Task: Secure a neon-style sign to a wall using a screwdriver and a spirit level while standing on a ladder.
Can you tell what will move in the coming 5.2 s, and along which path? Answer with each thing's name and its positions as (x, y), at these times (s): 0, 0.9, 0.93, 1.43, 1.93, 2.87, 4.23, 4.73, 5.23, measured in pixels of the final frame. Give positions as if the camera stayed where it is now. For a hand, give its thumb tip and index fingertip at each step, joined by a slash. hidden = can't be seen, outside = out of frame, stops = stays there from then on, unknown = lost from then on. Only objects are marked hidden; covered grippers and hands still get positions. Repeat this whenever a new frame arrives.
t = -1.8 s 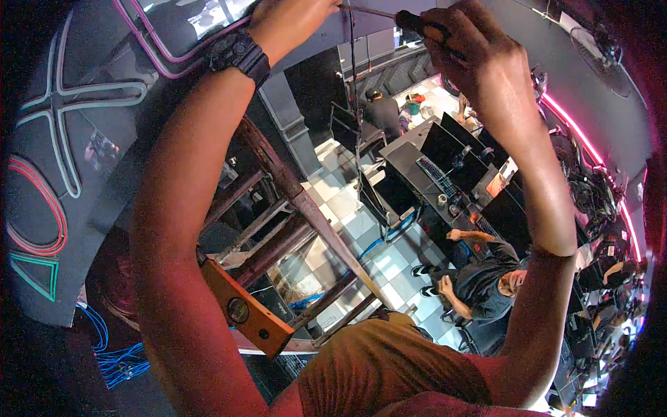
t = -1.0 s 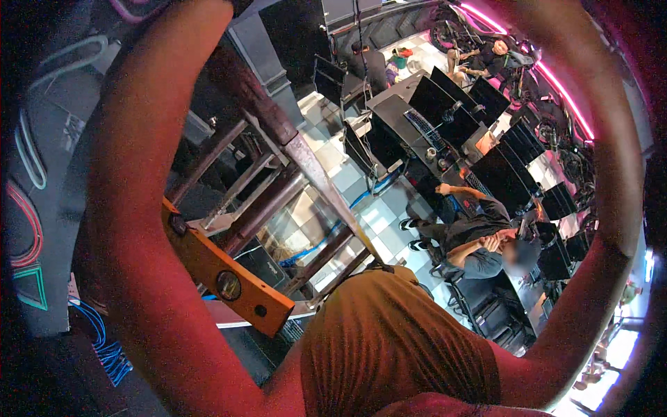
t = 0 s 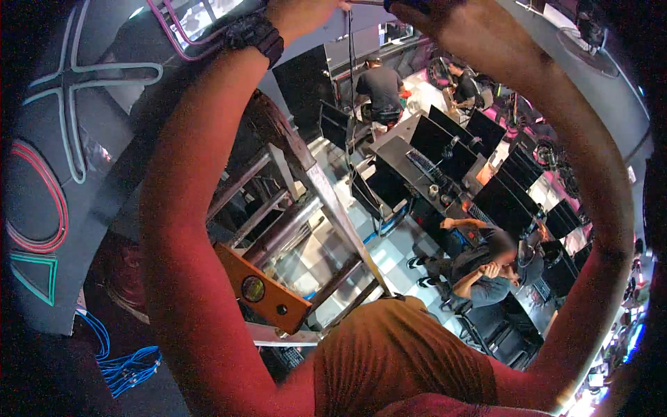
screwdriver with black and yellow handle: (393, 5) (401, 7) (399, 9) (418, 6) (423, 7) (397, 9) hidden hidden (416, 3)
left hand: (339, 2)/outside (352, 4)/outside (353, 4)/outside (361, 7)/(360, 1) (363, 4)/(363, 1) (350, 8)/(349, 4) outside outside outside
right hand: (422, 22)/(396, 4) (408, 5)/(410, 9) (412, 10)/(413, 4) (439, 19)/(434, 17) (448, 26)/(427, 5) (438, 30)/(414, 3) (456, 29)/(426, 4) (424, 12)/(427, 13) (435, 24)/(426, 1)

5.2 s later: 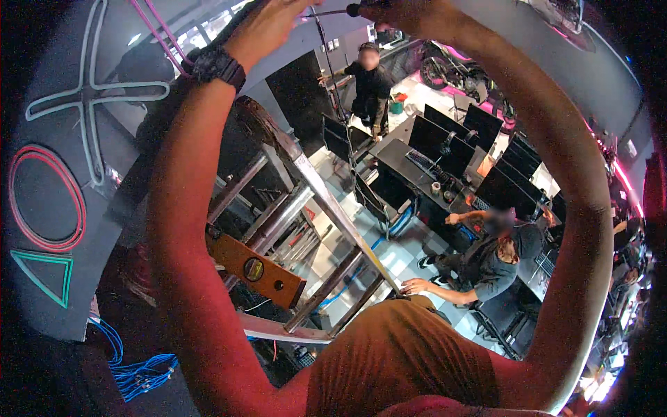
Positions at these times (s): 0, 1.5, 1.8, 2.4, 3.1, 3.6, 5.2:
left hand: (306, 14)/outside (110, 277)/(112, 260) (114, 272)/(118, 257) (115, 267)/(120, 254) (113, 269)/(118, 253) (101, 278)/(106, 260) (107, 284)/(113, 267)
right hand: (374, 26)/(361, 7) (380, 22)/(366, 12) (370, 17)/(349, 2) (374, 25)/(364, 12) (363, 12)/(365, 1) (359, 2)/(365, 14) (342, 35)/(335, 17)

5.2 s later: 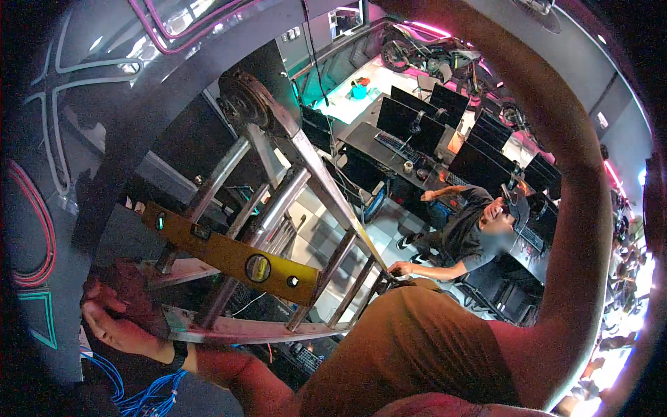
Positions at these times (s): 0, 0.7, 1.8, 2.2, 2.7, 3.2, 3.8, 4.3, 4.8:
left hand: (89, 304)/(92, 282) (87, 296)/(93, 275) (89, 288)/(95, 271) (310, 134)/(314, 91) (334, 38)/(328, 34) (348, 15)/(336, 4) (332, 22)/(322, 7) (337, 43)/(336, 10) (102, 289)/(87, 269)
right hand: (347, 6)/outside outside (368, 8)/outside outside outside outside outside outside outside

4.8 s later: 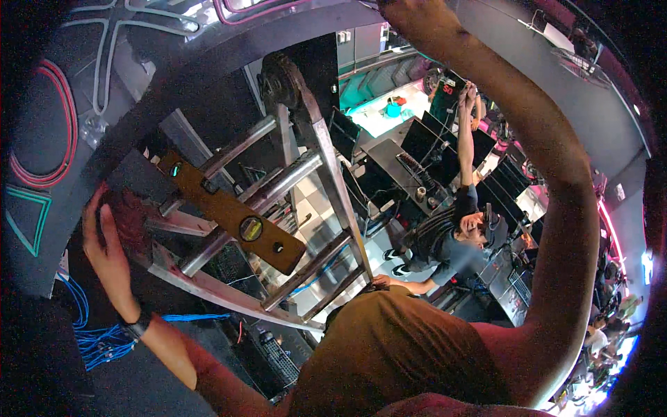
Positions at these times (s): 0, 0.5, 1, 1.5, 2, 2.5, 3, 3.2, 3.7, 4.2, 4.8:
screwdriver with black and yellow handle: (379, 6) (408, 160) (411, 248) (409, 290) (411, 250) (415, 222) (426, 218) (404, 231) (346, 284) (298, 322) (261, 344)
left hand: (104, 205)/(96, 184) (91, 217)/(98, 189) (83, 212)/(95, 184) (76, 211)/(83, 184) (78, 214)/(85, 183) (80, 220)/(81, 191) (132, 256)/(106, 251) (296, 314)/(277, 298) (320, 315)/(307, 295) (293, 343)/(288, 330) (272, 367)/(257, 356)
right hand: (400, 10)/(400, 0) (404, 13)/(411, 11) (438, 117)/(434, 101) (404, 287)/(404, 289) (403, 245)/(399, 243) (404, 219)/(400, 215) (407, 221)/(401, 214) (372, 250)/(370, 245) (299, 319)/(291, 313) (284, 300)/(277, 302) (220, 331)/(206, 322)

